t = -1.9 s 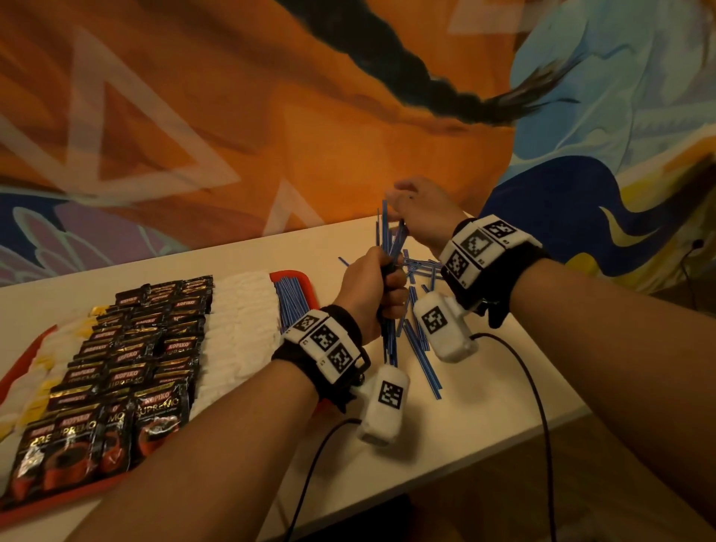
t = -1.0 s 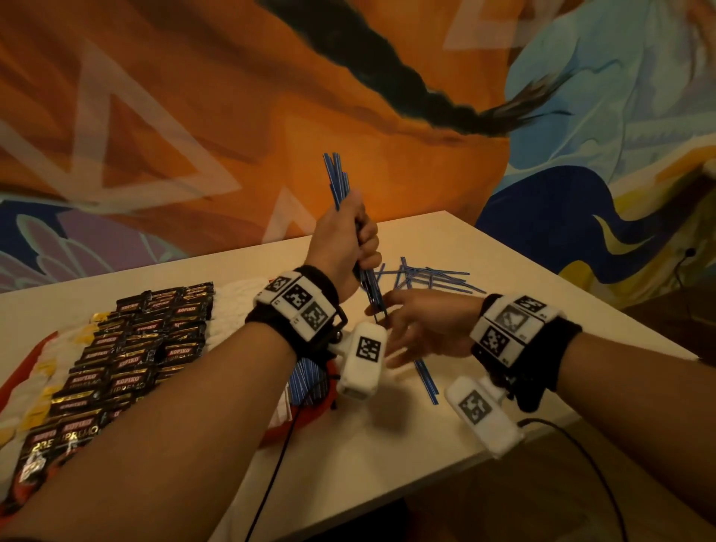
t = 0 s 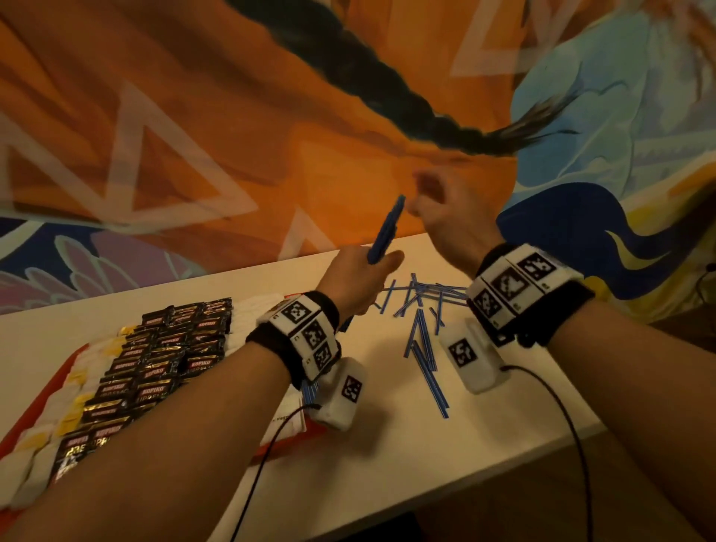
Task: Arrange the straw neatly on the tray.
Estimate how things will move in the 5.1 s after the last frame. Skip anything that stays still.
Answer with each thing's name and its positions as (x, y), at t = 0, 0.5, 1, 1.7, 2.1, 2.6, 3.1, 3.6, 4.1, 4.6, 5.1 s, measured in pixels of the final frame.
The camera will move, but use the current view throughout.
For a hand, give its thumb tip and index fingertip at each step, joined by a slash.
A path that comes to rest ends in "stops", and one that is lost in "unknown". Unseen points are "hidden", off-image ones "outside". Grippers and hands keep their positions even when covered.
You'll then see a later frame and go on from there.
bundle of blue straws: (373, 255) (362, 284) (318, 304) (281, 312) (261, 309) (228, 325) (234, 317) (298, 256) (302, 311) (310, 329) (309, 329)
left hand: (399, 253)/(379, 270) (354, 297)/(347, 279) (312, 310)/(316, 263) (270, 302)/(274, 301) (245, 298)/(252, 293) (209, 271)/(217, 310) (176, 265)/(165, 308) (254, 244)/(277, 274) (306, 290)/(300, 300) (311, 315)/(301, 318) (313, 327)/(305, 315)
right hand: (408, 194)/(412, 170) (373, 306)/(365, 296) (324, 289)/(334, 301) (294, 311)/(312, 302) (305, 205)/(288, 238) (250, 369)/(250, 335) (257, 338)/(261, 320) (328, 285)/(325, 284) (327, 349)/(334, 325) (350, 347)/(357, 341) (326, 366)/(322, 349)

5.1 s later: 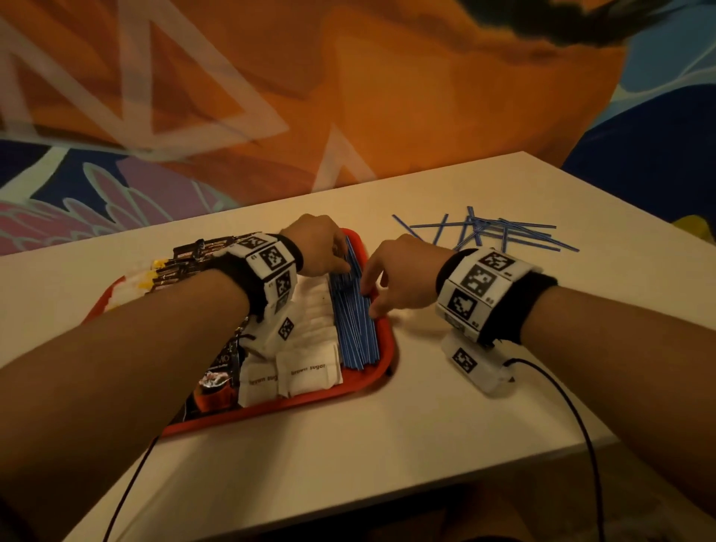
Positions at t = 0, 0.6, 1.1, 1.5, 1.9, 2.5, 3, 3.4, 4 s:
bundle of blue straws: (347, 268) (346, 275) (323, 254) stops
bundle of blue straws: (481, 231) (481, 231) (481, 231) (481, 231) (482, 277) (475, 267) (482, 269) (488, 282) (492, 277)
left hand: (351, 265)/(342, 251) (354, 266)/(352, 245) (387, 313)/(366, 300) (390, 327)/(354, 317) (455, 302)/(443, 292) (462, 233)/(424, 234) (471, 228)/(457, 225) (520, 248)/(474, 237) (474, 222)/(479, 227)
right hand: (365, 311)/(362, 291) (375, 301)/(372, 279) (500, 317)/(504, 279) (494, 313)/(517, 294) (482, 291)/(474, 277) (512, 236)/(533, 221) (498, 250)/(506, 250) (535, 293)/(546, 252) (540, 292)/(549, 243)

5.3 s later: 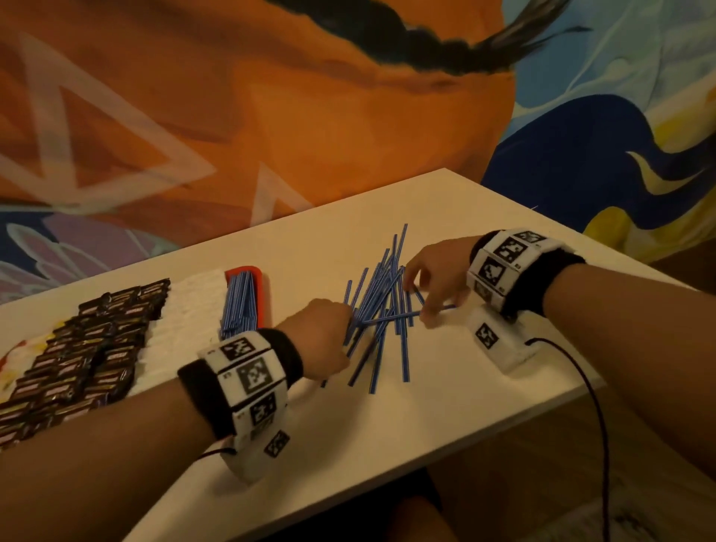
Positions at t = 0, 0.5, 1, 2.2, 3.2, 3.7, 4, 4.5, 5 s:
bundle of blue straws: (381, 300) (381, 304) (372, 304) (318, 262) (220, 221) (58, 240) (117, 286) (148, 309) (107, 303)
left hand: (345, 356)/(346, 331) (411, 305)/(362, 321) (383, 295)/(370, 292) (321, 230)/(324, 255) (186, 158)/(216, 209) (30, 201)/(55, 238) (109, 248)/(137, 293) (167, 283)/(172, 328) (94, 267)/(123, 289)
right hand: (425, 321)/(412, 295) (412, 307)/(404, 294) (430, 297)/(434, 273) (421, 290)/(426, 273) (264, 323)/(264, 323) (263, 350)/(262, 400) (232, 298)/(232, 347) (173, 387)/(190, 349) (202, 435)/(212, 372)

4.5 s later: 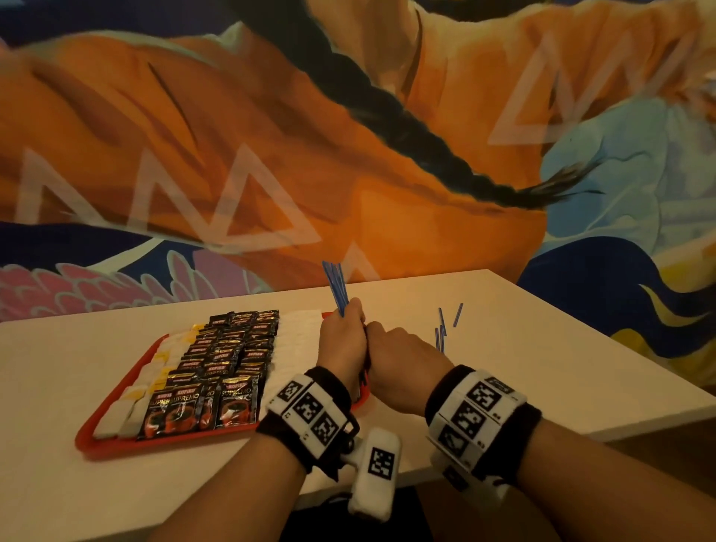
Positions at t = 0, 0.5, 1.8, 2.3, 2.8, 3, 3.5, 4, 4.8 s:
bundle of blue straws: (347, 313) (325, 305) (358, 352) (381, 398) (381, 381) (380, 367) (380, 340) (369, 346) (355, 335)
left hand: (357, 301)/(362, 325) (327, 283)/(343, 297) (383, 329)/(368, 362) (402, 371)/(387, 397) (403, 356)/(386, 381) (404, 342)/(385, 365) (397, 317)/(384, 334) (382, 320)/(376, 336) (364, 321)/(372, 322)
right hand: (362, 358)/(364, 342) (369, 393)/(364, 363) (428, 310)/(437, 323) (440, 374)/(456, 373) (441, 331)/(450, 334) (420, 334)/(446, 327) (428, 330)/(442, 332) (427, 333)/(442, 334) (376, 310)/(379, 307)

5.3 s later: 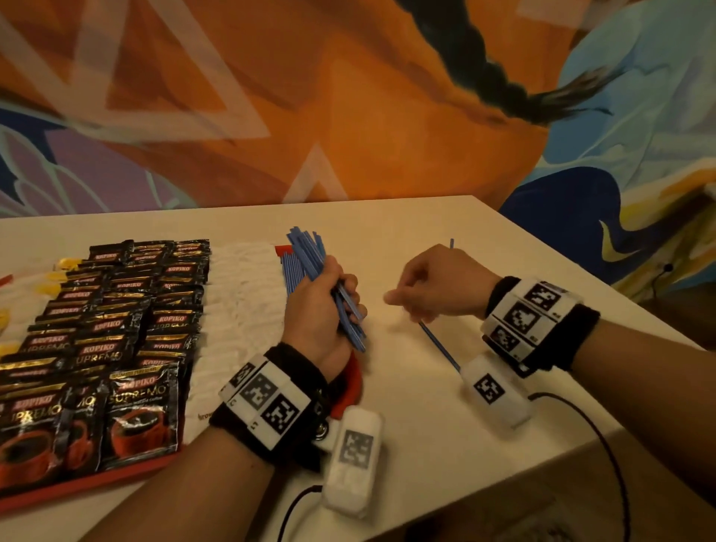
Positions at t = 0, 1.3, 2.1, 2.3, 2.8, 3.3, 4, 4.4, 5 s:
bundle of blue straws: (327, 288) (349, 301) (216, 153) (199, 146) (151, 138) (195, 128) (243, 194) (271, 213) (289, 164)
left hand: (332, 255)/(341, 275) (354, 266)/(363, 282) (249, 102)/(245, 128) (241, 103)/(239, 123) (151, 95)/(180, 137) (224, 110)/(231, 141) (257, 202)/(226, 210) (264, 213)/(246, 166) (282, 145)/(286, 141)
right hand: (383, 297)/(402, 305) (443, 259)/(446, 255) (269, 150)/(226, 138) (252, 150)/(207, 129) (243, 187)/(237, 194) (261, 166)/(225, 163) (255, 204)/(219, 146) (269, 212)/(276, 222) (285, 164)/(302, 170)

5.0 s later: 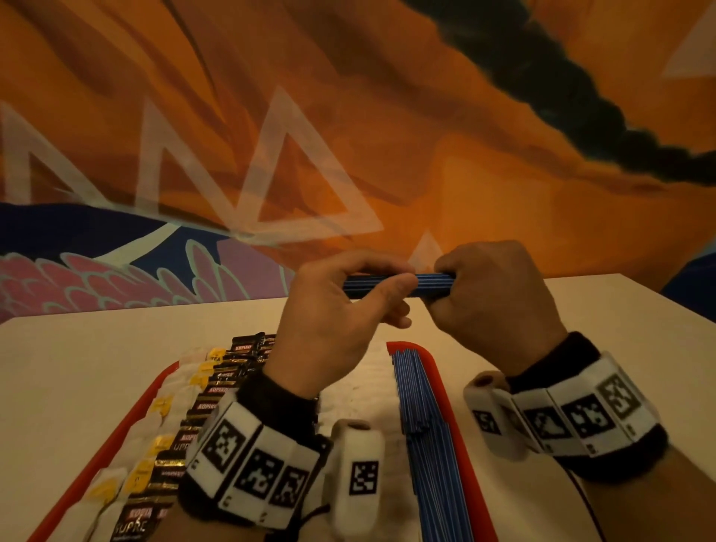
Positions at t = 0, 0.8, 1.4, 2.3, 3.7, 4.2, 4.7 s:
bundle of blue straws: (412, 285) (396, 294) (397, 298) (433, 478) (443, 502) stops
left hand: (410, 280)/(413, 270) (405, 274)/(405, 274) (401, 281)/(409, 298) (446, 453)/(420, 441) (395, 397)/(426, 372) (399, 388)/(421, 369) (413, 448)/(419, 401)
right hand: (406, 282)/(423, 286) (390, 333)/(380, 315) (402, 343)/(405, 341) (465, 494)/(465, 454) (464, 494)/(441, 423) (464, 504)/(439, 424) outside/(419, 464)

